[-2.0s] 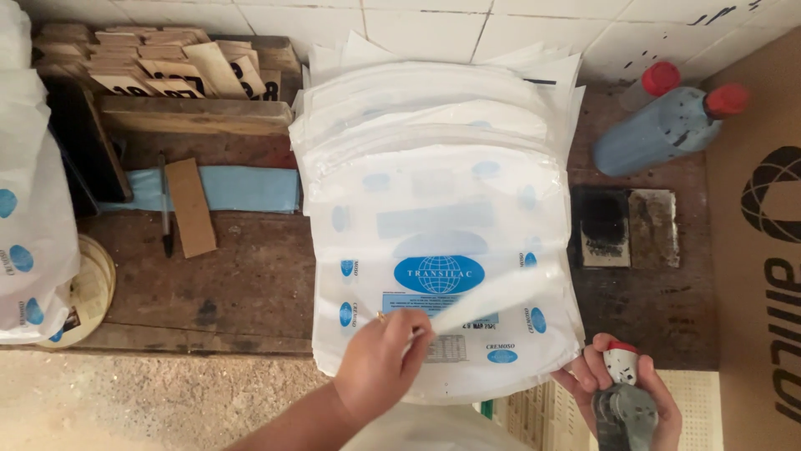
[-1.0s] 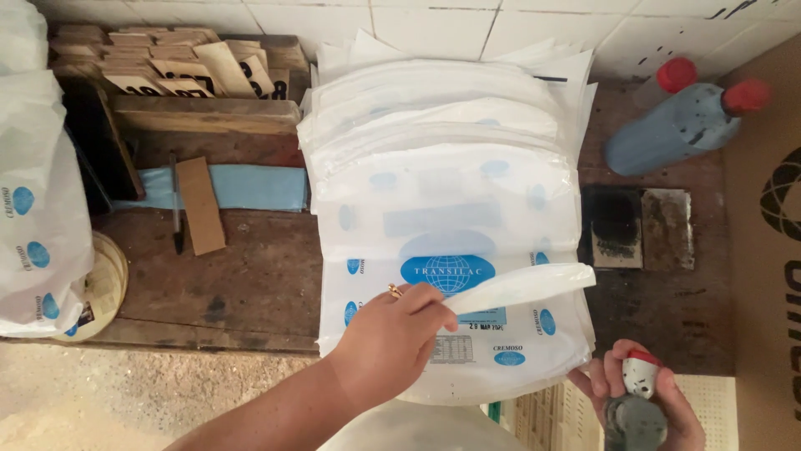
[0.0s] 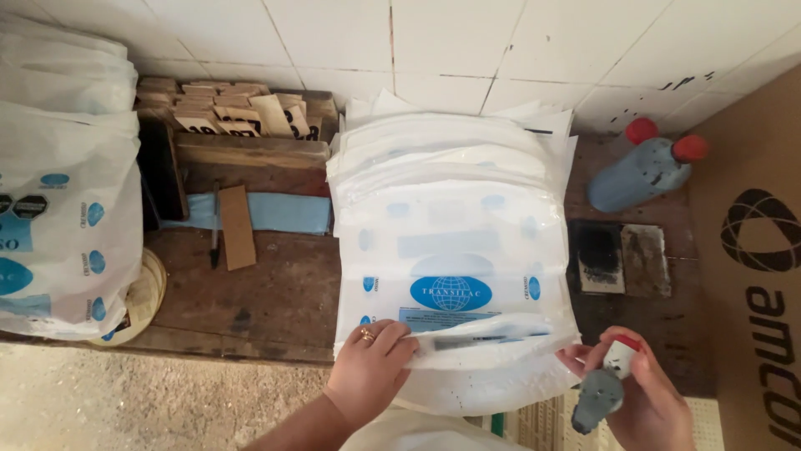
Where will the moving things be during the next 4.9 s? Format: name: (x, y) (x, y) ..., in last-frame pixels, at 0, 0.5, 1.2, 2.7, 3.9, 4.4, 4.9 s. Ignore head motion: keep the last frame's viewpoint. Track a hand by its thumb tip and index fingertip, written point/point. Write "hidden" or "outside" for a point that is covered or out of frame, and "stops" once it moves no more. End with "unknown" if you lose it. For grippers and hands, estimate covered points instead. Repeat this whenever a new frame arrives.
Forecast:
date stamp with red-capped handle: (606, 380) (638, 369) (626, 237) (496, 343) (627, 244) (621, 228) (664, 272)
left hand: (399, 358)/(412, 346) (405, 223)/(407, 184) (397, 359)/(402, 365) (404, 408)/(428, 368) (416, 354)/(401, 352) (420, 351)/(424, 353) (434, 255)/(413, 269)
right hand: (639, 352)/(604, 338) (693, 359)/(660, 340) (634, 242)/(650, 222) (494, 362)/(511, 333) (636, 250)/(653, 227) (629, 232)/(646, 212) (703, 278)/(722, 260)

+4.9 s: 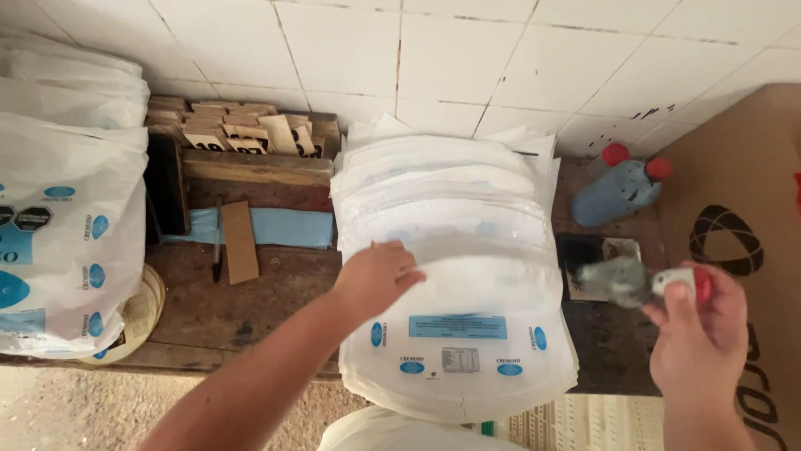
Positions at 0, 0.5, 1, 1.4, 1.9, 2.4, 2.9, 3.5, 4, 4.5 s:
date stamp with red-capped handle: (641, 283) (503, 341) (607, 332) (553, 370) (524, 343) (577, 351) (591, 365) (539, 371) (512, 336) (580, 355)
left hand: (424, 271)/(403, 285) (411, 395)/(439, 362) (418, 368)/(414, 364) (402, 326)/(405, 327) (412, 379)/(425, 347) (404, 396)/(417, 364) (417, 365)/(421, 363) (414, 354)/(397, 362) (415, 391)/(437, 370) (429, 394)/(437, 354)
right hand: (675, 287)/(691, 270) (500, 355)/(513, 327) (635, 337)/(648, 313) (564, 381)/(571, 349) (527, 353)/(531, 330) (607, 351)/(610, 330) (618, 369)/(621, 346) (548, 381)/(567, 349) (514, 342)/(525, 321) (608, 360)/(614, 335)

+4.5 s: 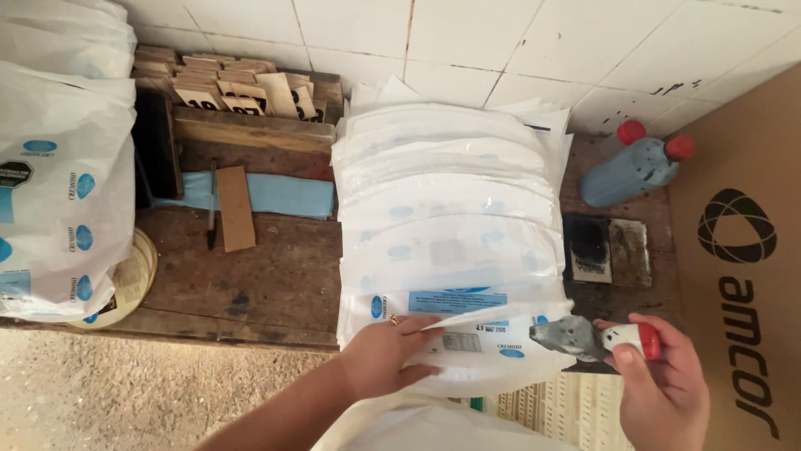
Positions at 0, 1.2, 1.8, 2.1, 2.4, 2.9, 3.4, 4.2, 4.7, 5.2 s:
date stamp with red-capped handle: (592, 338) (651, 262) (610, 211) (633, 219) (641, 287) (514, 310) (534, 299) (611, 366) (531, 314) (521, 260)
stack of white plastic bags with blue logos: (452, 246) (453, 245) (454, 243) (455, 242) (454, 245) (455, 245) (459, 243) (459, 236) (466, 236) (468, 236)
left hand: (433, 371)/(441, 332) (413, 338)/(434, 320) (425, 373)/(433, 319) (434, 368)/(436, 317) (430, 324)/(435, 315) (407, 294)/(414, 265) (426, 327)/(441, 308) (428, 358)/(461, 349) (435, 166)/(489, 155) (433, 361)/(457, 328)
right hand: (621, 345)/(629, 320) (662, 275)/(690, 250) (616, 215)/(630, 194) (646, 221)/(667, 206) (670, 301)/(677, 278) (511, 326)/(514, 306) (538, 310)/(544, 287) (640, 338)/(602, 331) (512, 274)/(497, 268) (513, 221)/(501, 225)

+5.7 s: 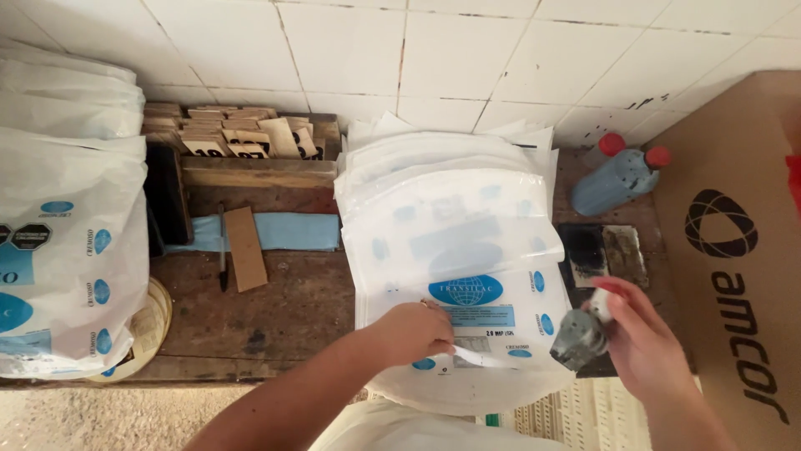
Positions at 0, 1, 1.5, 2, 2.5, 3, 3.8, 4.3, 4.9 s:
date stamp with red-capped handle: (586, 328) (520, 323) (642, 283) (599, 242) (630, 239) (526, 345) (596, 340) (518, 354) (613, 353)
left hand: (452, 350)/(442, 351) (480, 356)/(498, 334) (443, 373)/(451, 364) (423, 340)/(423, 344) (401, 274)/(394, 284) (439, 286)/(410, 227) (436, 383)/(445, 382) (420, 321)/(421, 309) (430, 407)/(444, 361)
right hand: (612, 299)/(594, 285) (516, 335)/(520, 314) (660, 289)/(676, 268) (605, 247)/(613, 228) (644, 242)/(670, 225) (530, 360)/(539, 329) (625, 348)/(634, 327) (522, 367)/(529, 344) (642, 360)/(648, 340)

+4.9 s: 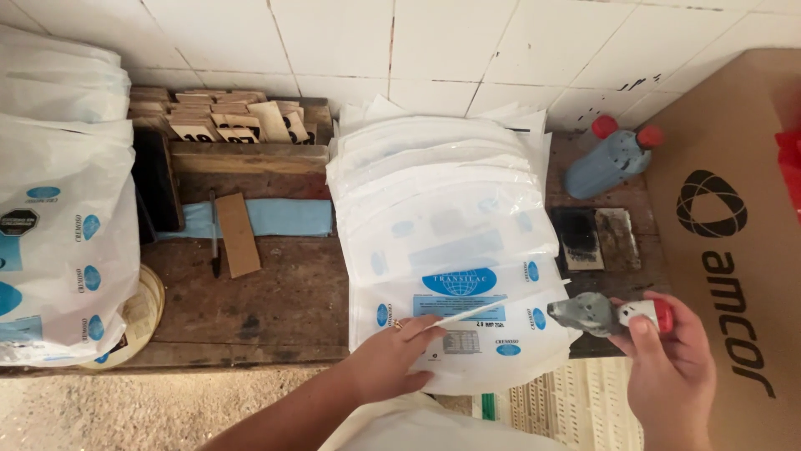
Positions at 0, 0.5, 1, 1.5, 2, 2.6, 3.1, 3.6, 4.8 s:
date stamp with red-capped handle: (608, 316) (621, 334) (600, 336) (497, 326) (597, 276) (587, 219) (627, 226) (514, 327) (609, 344)
left hand: (428, 376)/(441, 333) (436, 338)/(426, 349) (434, 332)/(416, 346) (409, 238)/(400, 250) (429, 398)/(451, 349) (430, 376)/(423, 372) (409, 267)/(419, 249) (426, 410)/(451, 363) (460, 355)/(417, 355)
right hand: (637, 321)/(643, 301) (651, 339)/(658, 321) (627, 344)/(632, 322) (498, 339)/(504, 321) (621, 288)/(626, 266) (594, 222)/(606, 202) (638, 233)/(661, 212) (512, 341)/(523, 312) (627, 351)/(643, 326)

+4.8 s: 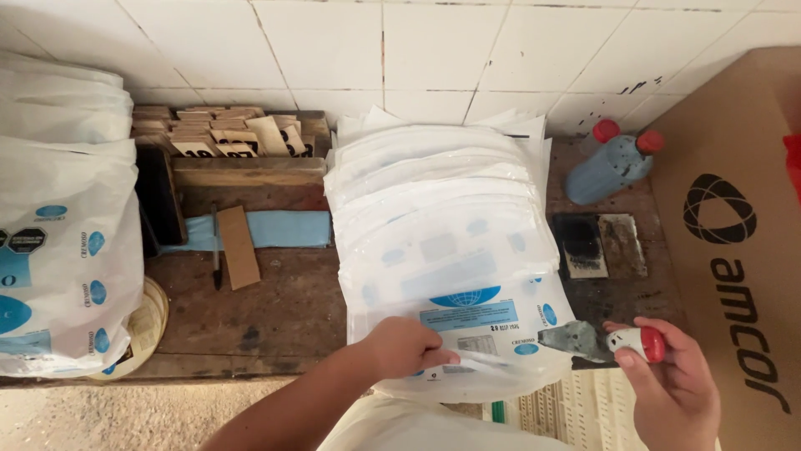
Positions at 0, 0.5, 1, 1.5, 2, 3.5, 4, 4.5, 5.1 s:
date stamp with red-capped handle: (601, 343) (596, 351) (506, 338) (582, 298) (601, 239) (574, 321) (623, 355) (518, 354) (598, 309)
left hand: (455, 355)/(413, 355) (454, 370)/(425, 363) (421, 304)/(424, 301) (416, 384)/(432, 370) (410, 363)/(409, 367) (419, 384)/(427, 375) (444, 373)/(417, 365) (414, 278)/(408, 256) (435, 390)/(441, 388)
right hand: (619, 351)/(635, 325) (621, 358)/(631, 333) (504, 354)/(518, 321) (606, 300)/(602, 288) (611, 242)/(625, 222) (598, 331)/(602, 311) (652, 364)/(666, 348) (518, 370)/(529, 343) (618, 322)/(633, 299)

